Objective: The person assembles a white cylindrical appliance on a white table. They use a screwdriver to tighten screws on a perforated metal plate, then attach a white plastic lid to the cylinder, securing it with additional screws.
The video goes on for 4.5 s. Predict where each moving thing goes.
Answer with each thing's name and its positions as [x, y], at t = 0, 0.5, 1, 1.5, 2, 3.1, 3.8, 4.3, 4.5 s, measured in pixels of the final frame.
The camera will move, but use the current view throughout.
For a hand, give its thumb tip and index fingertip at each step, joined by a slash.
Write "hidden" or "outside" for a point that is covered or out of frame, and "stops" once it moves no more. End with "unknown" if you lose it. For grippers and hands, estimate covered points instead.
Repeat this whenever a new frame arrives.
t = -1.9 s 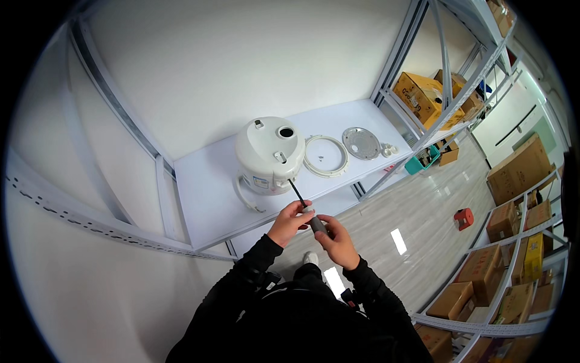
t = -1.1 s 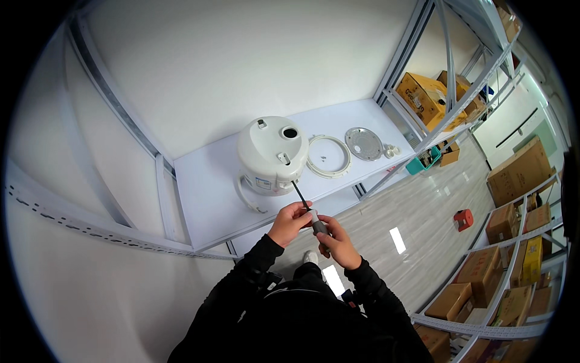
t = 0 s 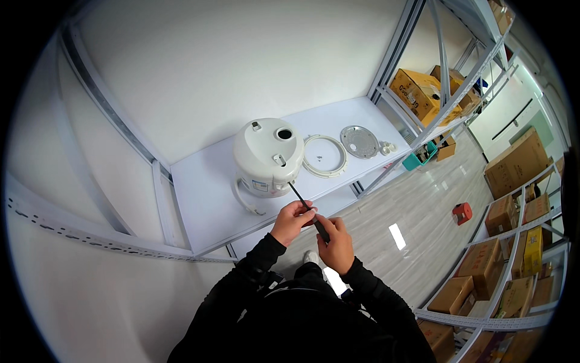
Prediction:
left hand: [311, 212]/[312, 205] [307, 206]/[306, 199] [309, 208]/[307, 200] [311, 211]/[307, 200] [311, 210]/[306, 199] [299, 200]/[304, 198] [286, 183]/[296, 189] stops

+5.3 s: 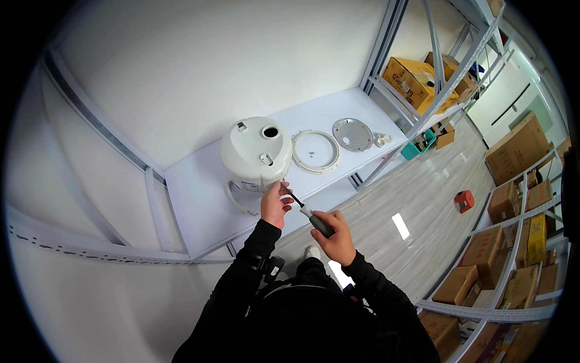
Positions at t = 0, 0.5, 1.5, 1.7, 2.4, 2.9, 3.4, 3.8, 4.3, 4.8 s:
gray-handled screwdriver: [305, 210] [306, 210] [304, 219] [292, 221] [276, 212] [300, 183] [300, 139] [288, 131] [288, 123] [300, 119]
small metal screw: hidden hidden [272, 198] [257, 200] hidden hidden hidden hidden hidden hidden
left hand: [276, 182]/[286, 185] [276, 181]/[286, 186] [266, 194]/[273, 193] [252, 198]/[258, 195] [235, 214]/[234, 214] [239, 213]/[238, 210] [233, 181]/[223, 176] [236, 173]/[221, 172] [237, 168]/[215, 168] [251, 170]/[215, 168]
right hand: [313, 232]/[315, 214] [315, 234]/[313, 216] [319, 240]/[313, 220] [308, 240]/[301, 221] [294, 229]/[286, 213] [298, 205]/[304, 192] [301, 163]/[305, 147] [292, 151]/[291, 138] [292, 142]/[290, 130] [298, 141]/[297, 126]

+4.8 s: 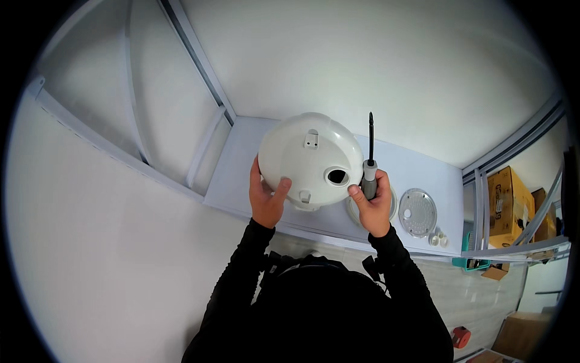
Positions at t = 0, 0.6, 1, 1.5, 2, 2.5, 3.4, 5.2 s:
gray-handled screwdriver: [370, 167] [376, 173] [375, 169] [370, 158] [367, 154] [361, 145] [358, 148] [381, 156]
small white hinge cover: [306, 208] [306, 208] [303, 210] [306, 209] [306, 208] [306, 208] [309, 208] [250, 184]
left hand: [287, 179]/[262, 153] [298, 206]/[270, 179] [321, 209]/[293, 195] [321, 203]/[292, 195] [319, 205]/[290, 197] [318, 207]/[289, 197] [322, 207]/[291, 195] [250, 190]/[245, 181]
right hand: [350, 187]/[363, 171] [354, 192]/[366, 174] [353, 189]/[363, 170] [350, 185]/[355, 165] [351, 180]/[353, 163] [348, 166]/[350, 154] [348, 162]/[349, 161] [355, 173]/[368, 158]

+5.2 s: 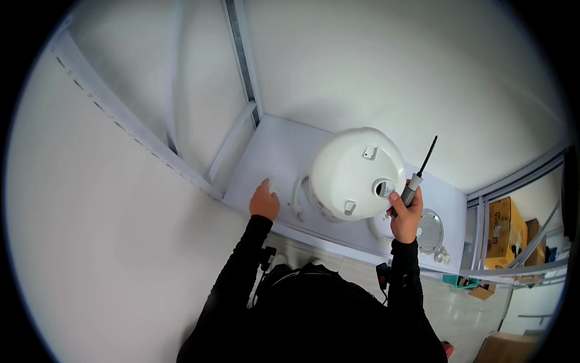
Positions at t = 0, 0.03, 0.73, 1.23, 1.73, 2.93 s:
gray-handled screwdriver: [416, 180] [416, 180] [418, 188] [413, 191] [403, 209] [367, 278]
white plastic cooker lid: [357, 173] [357, 173] [359, 176] [353, 175] [341, 194] [313, 254]
left hand: [272, 193]/[268, 183] [273, 193]/[268, 182] [295, 182]/[293, 167] [324, 191]/[305, 160] [328, 208]/[291, 174] [279, 245]/[271, 209]
right hand: [392, 192]/[402, 180] [393, 192]/[402, 179] [387, 197]/[402, 189] [380, 200]/[397, 187] [371, 229]/[386, 208] [357, 275]/[359, 273]

